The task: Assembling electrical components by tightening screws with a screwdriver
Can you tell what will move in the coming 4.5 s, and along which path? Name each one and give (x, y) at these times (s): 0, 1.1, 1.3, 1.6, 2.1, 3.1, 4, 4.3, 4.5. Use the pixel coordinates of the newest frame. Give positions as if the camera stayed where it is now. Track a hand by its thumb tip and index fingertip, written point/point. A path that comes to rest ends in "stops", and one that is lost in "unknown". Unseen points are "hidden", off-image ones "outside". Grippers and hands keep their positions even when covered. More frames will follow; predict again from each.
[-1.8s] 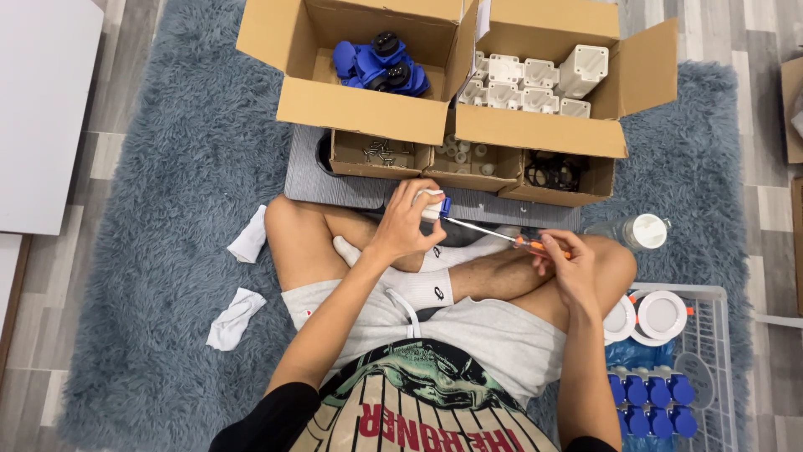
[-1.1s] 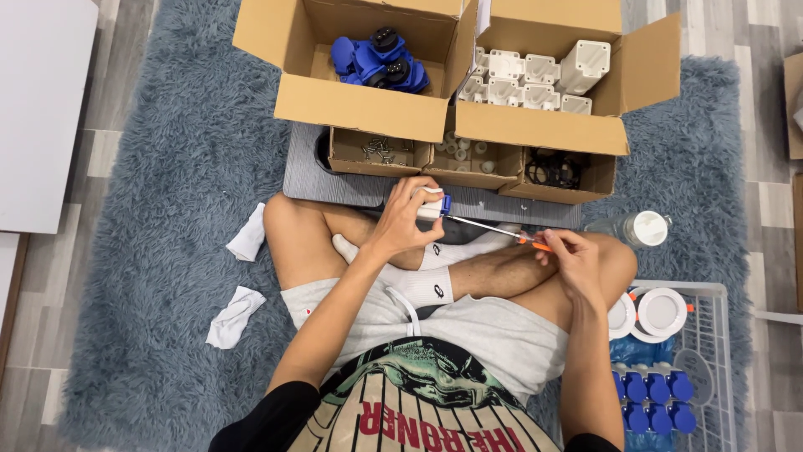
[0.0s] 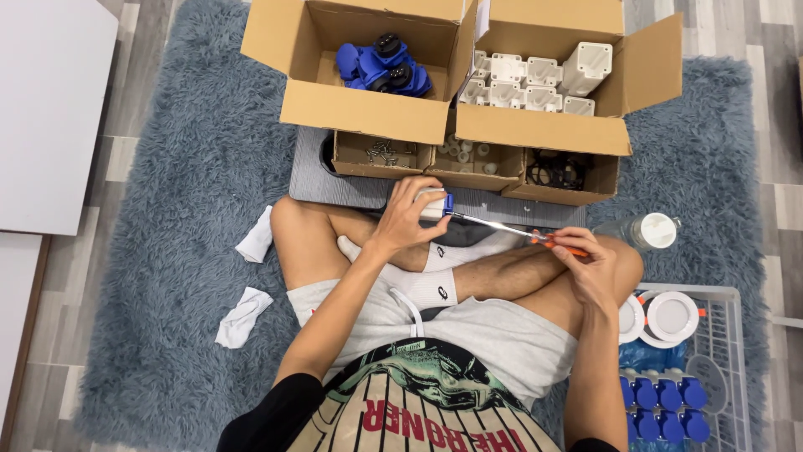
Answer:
left hand: (449, 216)/(446, 194) (416, 166)/(410, 165) (446, 214)/(446, 191) (447, 221)/(450, 186) (439, 222)/(454, 203) (450, 216)/(449, 210) (446, 217)/(453, 205) stops
right hand: (550, 248)/(554, 239) (563, 247)/(566, 234) (568, 246)/(569, 231) (570, 239)/(568, 227) (568, 235)/(563, 228) (565, 237)/(559, 232) (544, 245)/(552, 232) (558, 228)/(543, 229) (550, 234)/(549, 226)

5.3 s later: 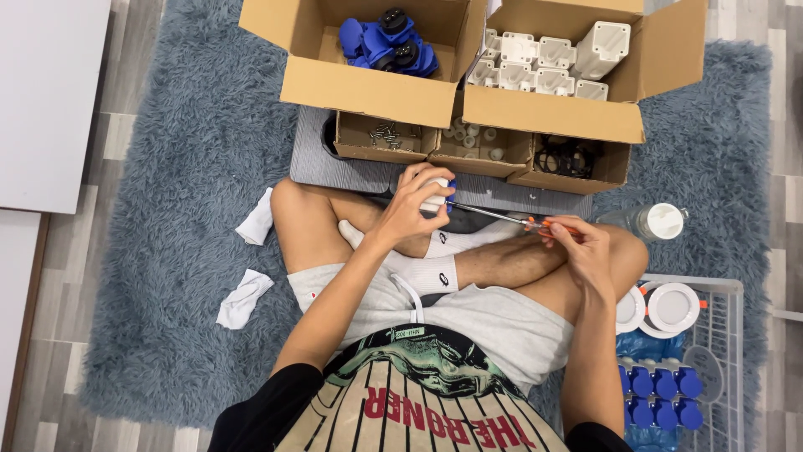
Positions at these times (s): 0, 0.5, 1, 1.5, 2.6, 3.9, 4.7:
left hand: (446, 209)/(453, 194) (446, 209)/(451, 196) (452, 203)/(455, 189) (431, 176)/(437, 175) (450, 204)/(454, 170) (449, 207)/(450, 196) (450, 206)/(455, 198)
right hand: (552, 224)/(548, 217) (554, 216)/(545, 229) (565, 226)/(560, 225) (573, 223)/(565, 224) (580, 223)/(575, 214) (573, 225)/(568, 219) (553, 228)/(553, 213)

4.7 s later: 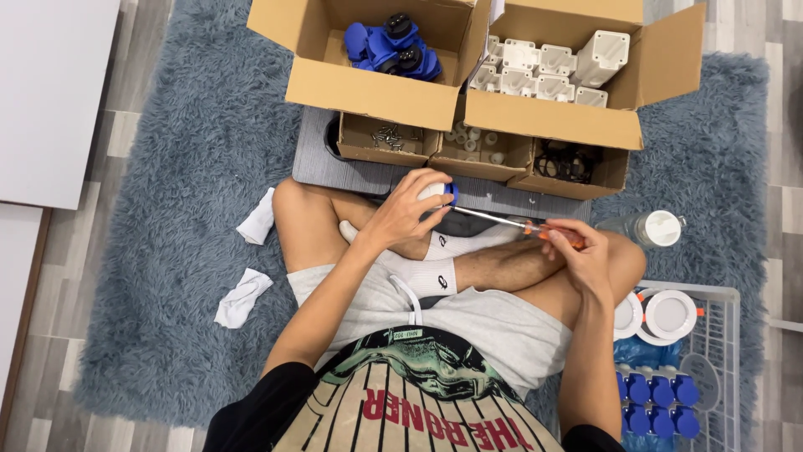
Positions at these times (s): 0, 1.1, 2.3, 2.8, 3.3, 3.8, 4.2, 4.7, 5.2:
left hand: (448, 208)/(453, 200) (442, 210)/(450, 201) (453, 203)/(458, 198) (406, 145)/(401, 142) (451, 206)/(449, 169) (448, 211)/(452, 194) (450, 208)/(451, 199) stops
right hand: (549, 233)/(550, 218) (546, 229)/(549, 219) (565, 228)/(558, 223) (574, 227)/(563, 224) (571, 231)/(566, 217) (579, 225)/(571, 218) (579, 225)/(570, 220) (572, 225)/(562, 220) (548, 235)/(552, 219)

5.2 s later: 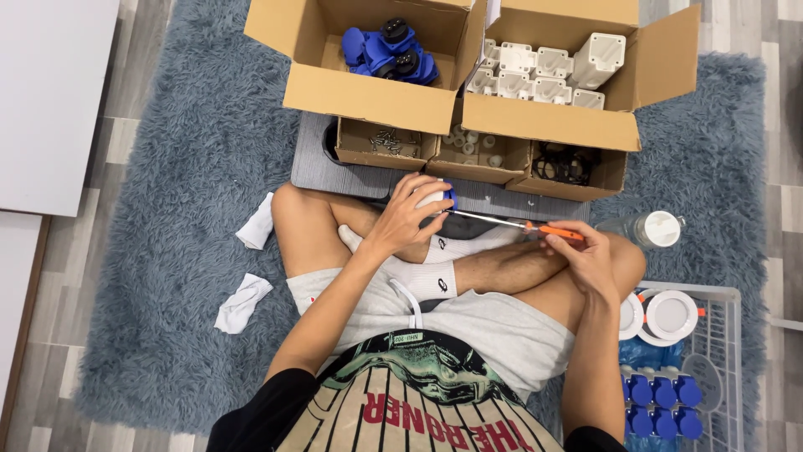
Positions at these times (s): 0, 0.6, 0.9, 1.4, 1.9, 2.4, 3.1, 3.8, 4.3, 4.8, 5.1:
orange-handled screwdriver: (518, 225) (516, 228) (516, 229) (515, 228) (516, 229) (521, 230) (494, 282) (452, 296) stops
left hand: (448, 212)/(454, 203) (443, 213)/(451, 204) (442, 214)/(451, 205) (442, 214)/(450, 204) (444, 214)/(451, 205) (450, 209)/(455, 202) (405, 164)/(406, 161) (452, 219)/(460, 194) (428, 219)/(450, 197) (431, 217)/(445, 189) (430, 217)/(443, 189)
right hand: (546, 237)/(549, 221) (547, 229)/(548, 219) (549, 223)/(537, 223) (546, 235)/(549, 223) (551, 228)/(543, 227) (562, 232)/(554, 228) (506, 277)/(503, 271) (465, 297)/(457, 287) (460, 299)/(455, 287) stops

